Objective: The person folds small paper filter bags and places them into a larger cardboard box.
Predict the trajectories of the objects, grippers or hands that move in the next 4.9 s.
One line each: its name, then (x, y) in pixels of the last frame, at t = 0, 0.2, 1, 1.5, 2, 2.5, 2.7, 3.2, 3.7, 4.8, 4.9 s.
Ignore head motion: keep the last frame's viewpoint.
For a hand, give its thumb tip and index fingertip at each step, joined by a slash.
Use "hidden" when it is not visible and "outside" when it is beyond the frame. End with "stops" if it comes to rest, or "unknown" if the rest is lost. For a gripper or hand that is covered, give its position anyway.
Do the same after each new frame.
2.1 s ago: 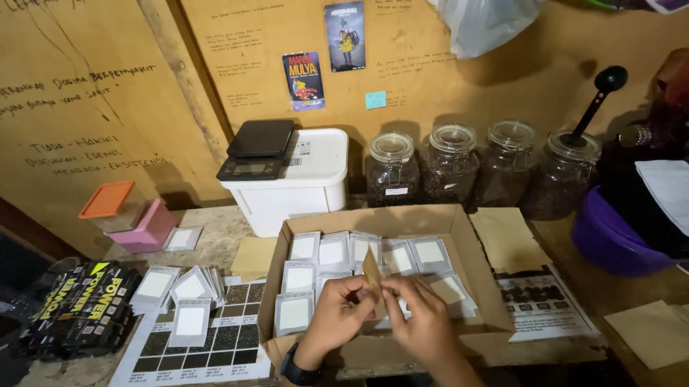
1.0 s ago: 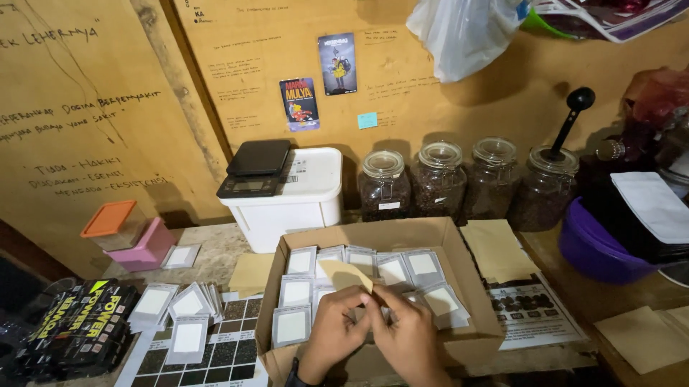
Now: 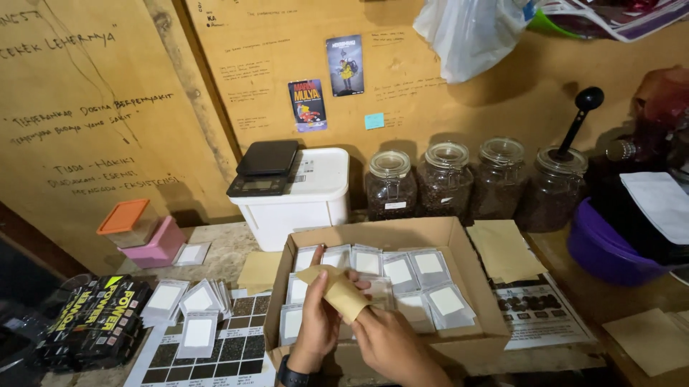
brown paper envelope: (337, 291) (336, 291) (335, 282) (330, 285) (331, 287) (328, 285) (328, 284) (325, 282) (328, 283) (336, 287) (340, 286)
white paper filter bag: (448, 303) (448, 303) (448, 303) (448, 303) (443, 307) (406, 289) (365, 298) (345, 295) hidden hidden hidden
left hand: (324, 272)/(323, 246) (325, 272)/(322, 244) (314, 268)/(313, 252) (304, 270)/(308, 258) (305, 271)/(307, 259) (300, 270)/(317, 270) (303, 271)/(317, 269) (302, 273)/(300, 258) (307, 271)/(309, 256) (317, 272)/(336, 259) (322, 272)/(341, 263)
right hand: (351, 324)/(346, 316) (342, 328)/(341, 313) (362, 319)/(350, 306) (452, 317)/(431, 288) (454, 315)/(441, 286) (406, 294)/(409, 278) (368, 306)/(366, 295) (359, 296)/(348, 285) (352, 297)/(349, 295) (351, 327)/(346, 310) (360, 318)/(343, 292)

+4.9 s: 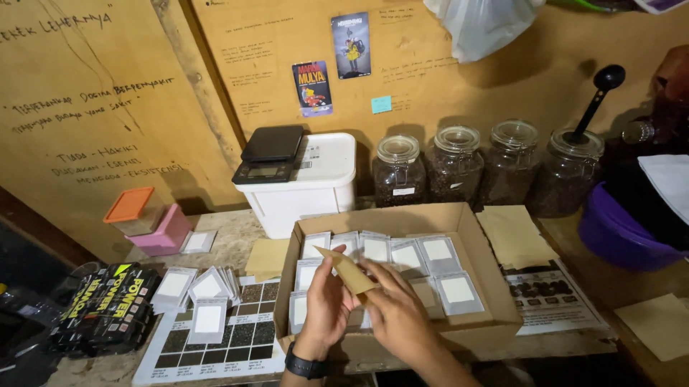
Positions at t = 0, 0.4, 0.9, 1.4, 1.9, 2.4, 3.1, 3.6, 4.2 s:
brown paper envelope: (349, 272) (390, 267) (378, 278) (370, 280) (368, 291) (367, 295) (366, 295) (387, 275) (372, 261)
left hand: (331, 258)/(350, 249) (360, 271)/(367, 279) (396, 306)/(390, 267) (365, 265)/(379, 271) (361, 264)/(373, 281) (367, 273)/(372, 280) (362, 269)/(370, 279) (384, 290)/(386, 277) (375, 289)/(373, 276)
right hand: (369, 303)/(352, 278) (411, 272)/(416, 253) (388, 274)/(404, 246) (381, 281)/(369, 276) (382, 283)/(375, 297) (381, 286)/(383, 310) (378, 285)/(380, 307) (409, 263)/(399, 261) (397, 270)/(397, 289)

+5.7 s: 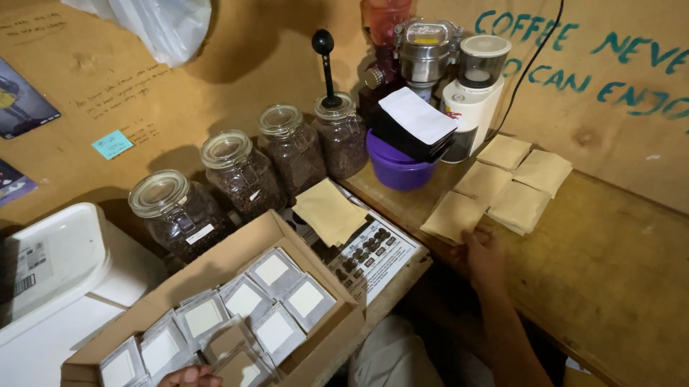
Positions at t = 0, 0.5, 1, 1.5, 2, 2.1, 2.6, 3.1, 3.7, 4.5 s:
brown paper envelope: (329, 211) (329, 211) (329, 211) (329, 211) (329, 211) (324, 208) (319, 210) (231, 335) (245, 325) (247, 315)
right hand: (464, 231)/(473, 228) (461, 230)/(459, 225) (459, 234)/(462, 231) (339, 229)/(332, 217) (330, 246)/(322, 224) (327, 242)/(322, 230) (339, 205)/(335, 199) (228, 341)/(247, 319) (232, 357)/(233, 342) (254, 330)/(255, 308)

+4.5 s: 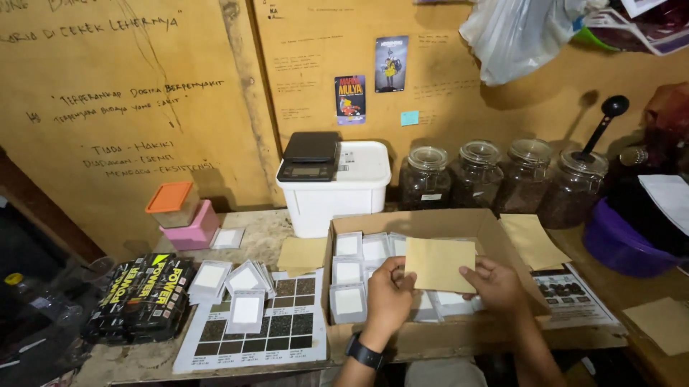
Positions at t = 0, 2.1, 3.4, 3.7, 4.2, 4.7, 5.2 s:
brown paper envelope: (440, 264) (432, 294) (418, 273) (422, 274) (407, 270) (413, 266) (422, 253)
left hand: (414, 273)/(410, 261) (448, 271)/(442, 271) (454, 280)/(448, 275) (453, 276)/(447, 271) (451, 274)/(447, 274) (440, 279)/(447, 277) (446, 261)/(449, 266)
right hand: (463, 269)/(461, 259) (442, 288)/(428, 275) (447, 287)/(435, 276) (451, 284)/(439, 274) (452, 283)/(436, 270) (459, 270)/(458, 259) (448, 283)/(444, 287)

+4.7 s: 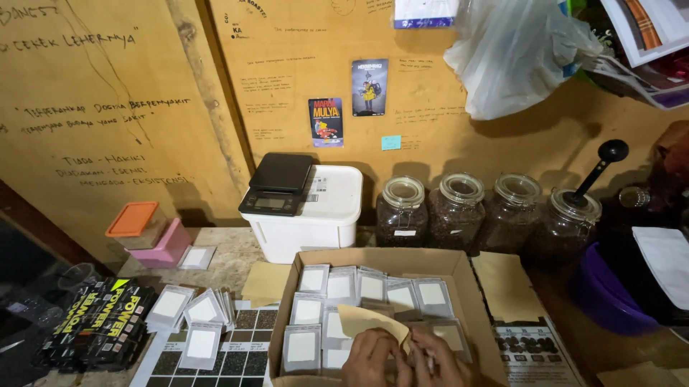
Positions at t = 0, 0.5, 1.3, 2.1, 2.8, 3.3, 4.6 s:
brown paper envelope: (372, 324) (385, 307) (366, 328) (364, 333) (378, 331) (358, 324) (327, 314)
left hand: (390, 355)/(397, 356) (393, 344)/(397, 347) (377, 321)/(338, 297) (371, 319)/(343, 286) (373, 326)/(353, 280) (355, 319)/(334, 283) (303, 303)/(306, 293)
right hand: (413, 345)/(413, 331) (406, 347)/(403, 349) (393, 354)/(401, 338) (380, 382)/(376, 342) (377, 384)/(382, 353) (371, 383)/(363, 358) (395, 345)/(388, 335)

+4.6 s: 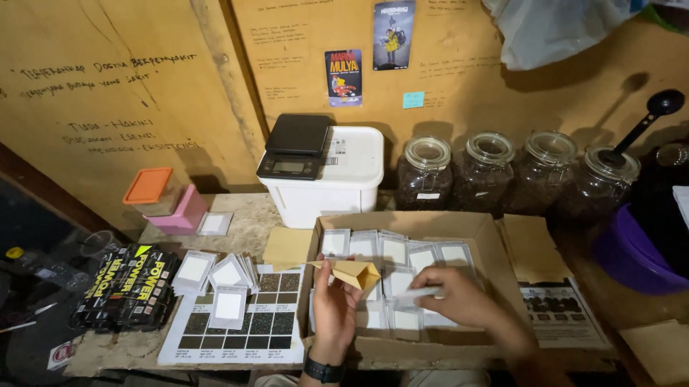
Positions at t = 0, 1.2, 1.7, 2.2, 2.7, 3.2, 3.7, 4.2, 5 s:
brown paper envelope: (351, 274) (348, 271) (357, 273) (354, 274) (361, 278) (394, 279) (415, 285) (407, 295) (395, 302)
white paper filter bag: (418, 293) (386, 286) (390, 291) (384, 290) hidden hidden hidden hidden hidden
left hand: (327, 264)/(328, 255) (335, 267)/(319, 248) (345, 267)/(330, 247) (338, 266)/(334, 248) (348, 270)/(349, 250) (371, 275)/(381, 267) (405, 313)/(402, 287) (409, 322)/(406, 308) (389, 286)/(398, 294)
right hand: (418, 303)/(411, 294) (387, 294)/(381, 271) (395, 295)/(392, 284) (387, 302)/(386, 282) (375, 312)/(372, 286) (410, 293)/(403, 275) (423, 300)/(423, 301) (421, 295)/(427, 320) (403, 299)/(395, 291)

